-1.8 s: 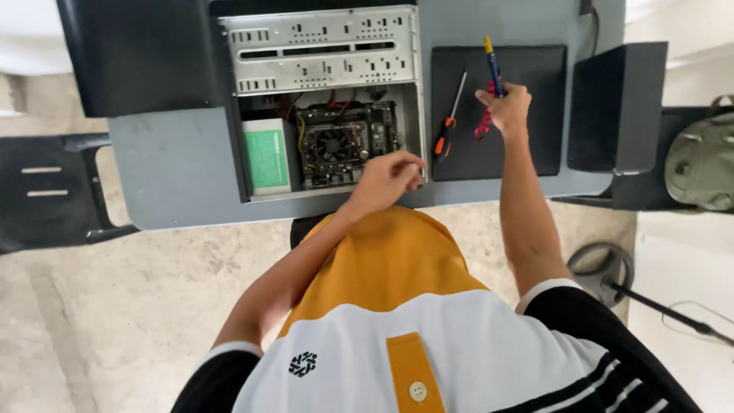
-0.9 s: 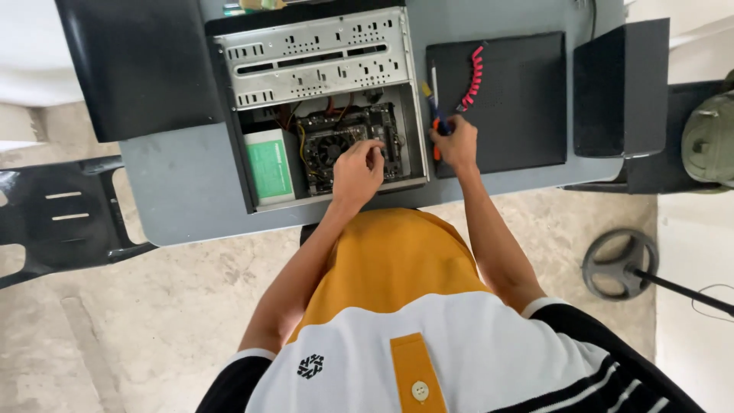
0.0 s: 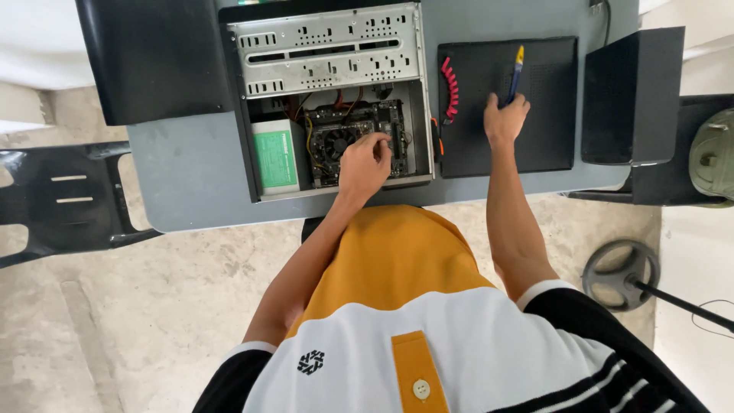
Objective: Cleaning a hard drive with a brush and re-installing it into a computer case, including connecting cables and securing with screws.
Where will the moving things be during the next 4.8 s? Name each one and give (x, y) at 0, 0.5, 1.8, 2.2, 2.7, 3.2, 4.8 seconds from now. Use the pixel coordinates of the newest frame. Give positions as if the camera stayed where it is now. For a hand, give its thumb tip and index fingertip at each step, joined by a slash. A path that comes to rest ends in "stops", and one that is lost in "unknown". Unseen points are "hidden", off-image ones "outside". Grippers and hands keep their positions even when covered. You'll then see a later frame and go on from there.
blue and yellow paintbrush: (515, 83) (485, 119) stops
orange and black screwdriver: (435, 128) (440, 125) (405, 48) (396, 52) (395, 58) (406, 51) (386, 64)
left hand: (381, 141)/(388, 140) (404, 96)/(370, 86) (402, 87)/(395, 103) (402, 88)/(396, 102) (402, 85)/(394, 101) (402, 86)/(396, 100) (383, 71)/(372, 105)
right hand: (492, 93)/(512, 92) (426, 137)/(444, 135) (405, 15)/(427, 15) (399, 58)/(398, 35) (383, 32)/outside (403, 20)/outside (428, 43)/(405, 54)

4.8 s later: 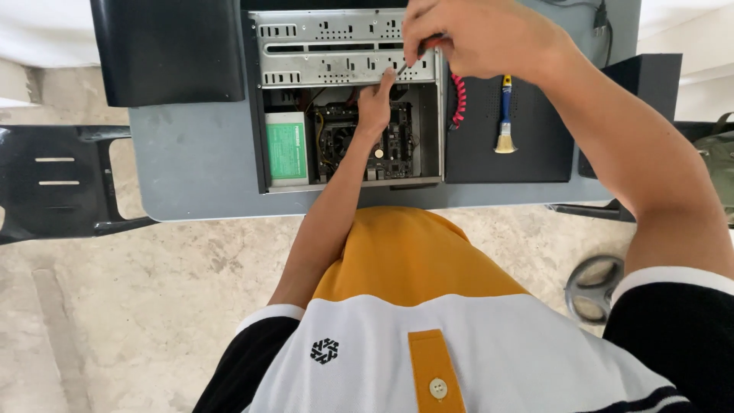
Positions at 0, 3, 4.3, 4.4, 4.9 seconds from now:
orange and black screwdriver: (415, 55) (439, 4) (330, 27) stops
left hand: (393, 70)/(379, 103) (380, 105)/(395, 92) (319, 125)/(312, 120) (241, 122)/(241, 114) (219, 93)/(227, 91)
right hand: (445, 43)/(421, 53) (443, 2)/outside (405, 108)/(404, 109) (424, 87)/(421, 91) (403, 115)/(401, 118)

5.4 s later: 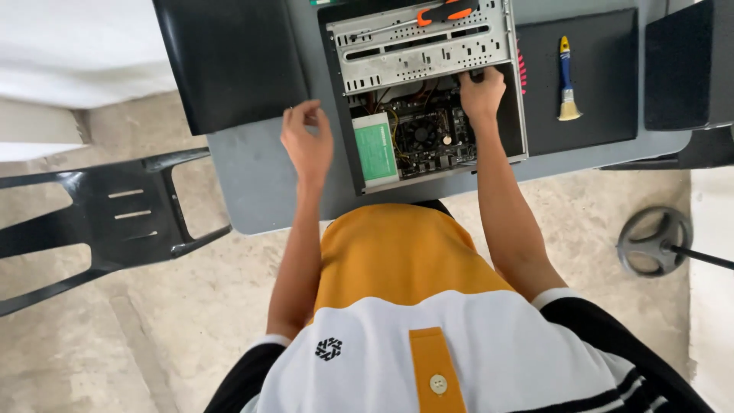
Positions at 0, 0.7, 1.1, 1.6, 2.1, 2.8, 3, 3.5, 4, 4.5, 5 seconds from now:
blue and yellow paintbrush: (567, 78) (567, 78) (567, 78) (557, 87) (725, 101) (611, 80) (560, 88) (639, 74) outside outside (728, 191)
hard drive: (476, 76) (468, 95) (487, 106) (497, 119) (554, 112) (543, 83) (540, 65) (509, 118) (503, 114) (606, 160) (587, 161)
left hand: (315, 112)/(319, 102) (392, 125)/(400, 123) (472, 104)/(454, 108) (485, 110)/(513, 81) (528, 71)/(556, 38) (549, 75)/(542, 2) (567, 58)/outside (486, 76)/(467, 55) (489, 129)/(489, 85) (604, 204)/(617, 78) (582, 209)/(596, 69)
right hand: (461, 66)/(473, 82) (465, 120)/(470, 131) (477, 132)/(484, 144) (548, 97)/(572, 90) (675, 70)/(696, 64) (584, 96)/(591, 77) (525, 106)/(543, 91) (608, 69)/(602, 75) outside outside outside/(724, 135)

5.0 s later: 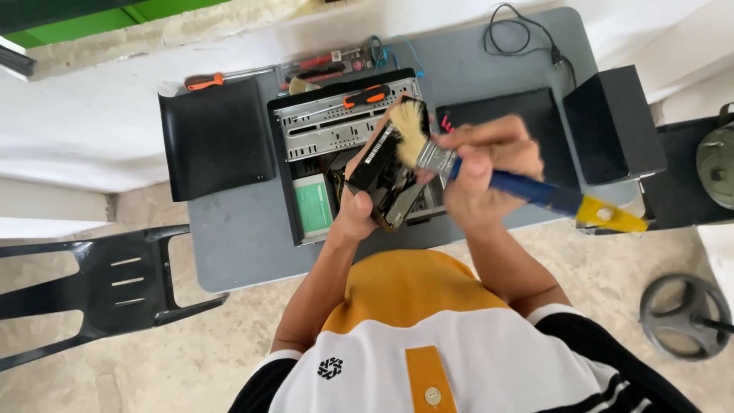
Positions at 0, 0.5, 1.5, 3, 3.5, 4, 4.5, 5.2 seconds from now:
blue and yellow paintbrush: (514, 184) (515, 193) (544, 154) (512, 188) (524, 88) (508, 85) (510, 91) (484, 197)
hard drive: (391, 166) (390, 162) (400, 158) (396, 144) (373, 138) (374, 139) (370, 145) (368, 140)
left hand: (366, 197)/(399, 101) (355, 196)/(405, 131) (349, 162)/(405, 149) (343, 139)/(412, 128) (309, 159)/(373, 94) (311, 184)/(382, 73) (314, 212)/(383, 87) (330, 198)/(380, 82)
right hand: (504, 121)/(489, 136) (485, 159)/(474, 160) (481, 168)/(469, 173) (482, 155)/(465, 164) (473, 84)/(469, 117) (465, 87)/(460, 115) (464, 92)/(448, 121) (426, 172)/(424, 182)

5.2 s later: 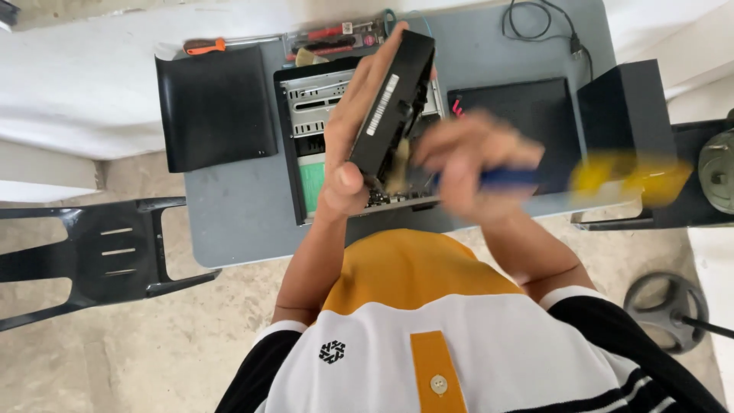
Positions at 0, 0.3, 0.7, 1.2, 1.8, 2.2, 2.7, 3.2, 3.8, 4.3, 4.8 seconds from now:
blue and yellow paintbrush: (522, 179) (561, 150) (498, 172) (474, 178) (519, 116) (525, 94) (509, 149) (514, 106) (504, 157) (486, 169) (525, 136)
hard drive: (395, 110) (373, 101) (359, 97) (364, 96) (374, 119) (372, 120) (375, 107) (380, 93) (378, 104) (378, 105) (388, 114)
left hand: (351, 171)/(409, 48) (305, 154)/(368, 50) (281, 145)/(340, 92) (299, 133)/(359, 52) (314, 119)/(357, 88) (320, 127)/(362, 84) (317, 111)/(370, 97) (331, 111)/(384, 68) (320, 114)/(385, 81) (333, 121)/(372, 78) (339, 143)/(394, 44)
right hand: (455, 150)/(446, 162) (485, 141)/(476, 146) (431, 162)/(451, 145) (419, 138)/(422, 140) (438, 89)/(433, 81) (439, 92)/(430, 83) (409, 144)/(405, 137) (417, 132)/(418, 121) (415, 121)/(420, 118) (409, 133)/(411, 134) (442, 91)/(452, 88)

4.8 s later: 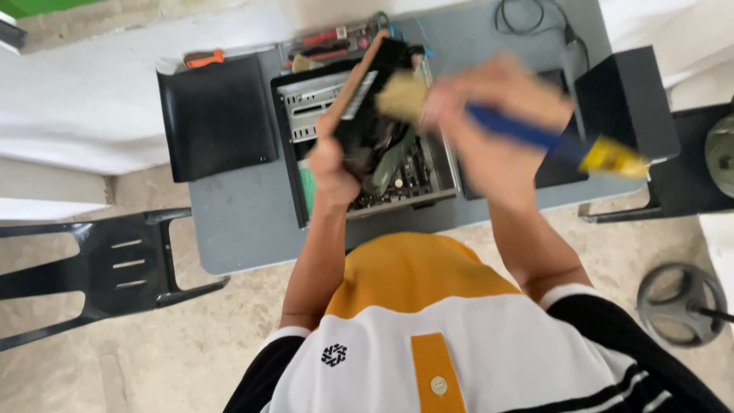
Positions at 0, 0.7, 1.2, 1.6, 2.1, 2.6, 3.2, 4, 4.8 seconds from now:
blue and yellow paintbrush: (510, 128) (484, 129) (467, 168) (486, 151) (485, 127) (564, 121) (474, 211) (490, 168) (563, 156)
hard drive: (377, 115) (358, 114) (347, 99) (345, 91) (347, 99) (337, 95) (343, 95) (319, 100) (350, 98)
left hand: (331, 145)/(380, 48) (303, 136)/(358, 58) (284, 134)/(345, 17) (269, 117)/(319, 79) (275, 123)/(342, 54) (247, 77)/(320, 43) (262, 94)/(302, 59) (238, 96)/(314, 71) (268, 81)/(346, 37)
right hand: (428, 90)/(437, 86) (409, 100)/(412, 101) (405, 136)/(399, 133) (391, 154)/(401, 148) (407, 113)/(414, 112) (480, 85)/(485, 89) (441, 149)/(434, 165) (432, 133)/(437, 146) (500, 136)/(484, 139)

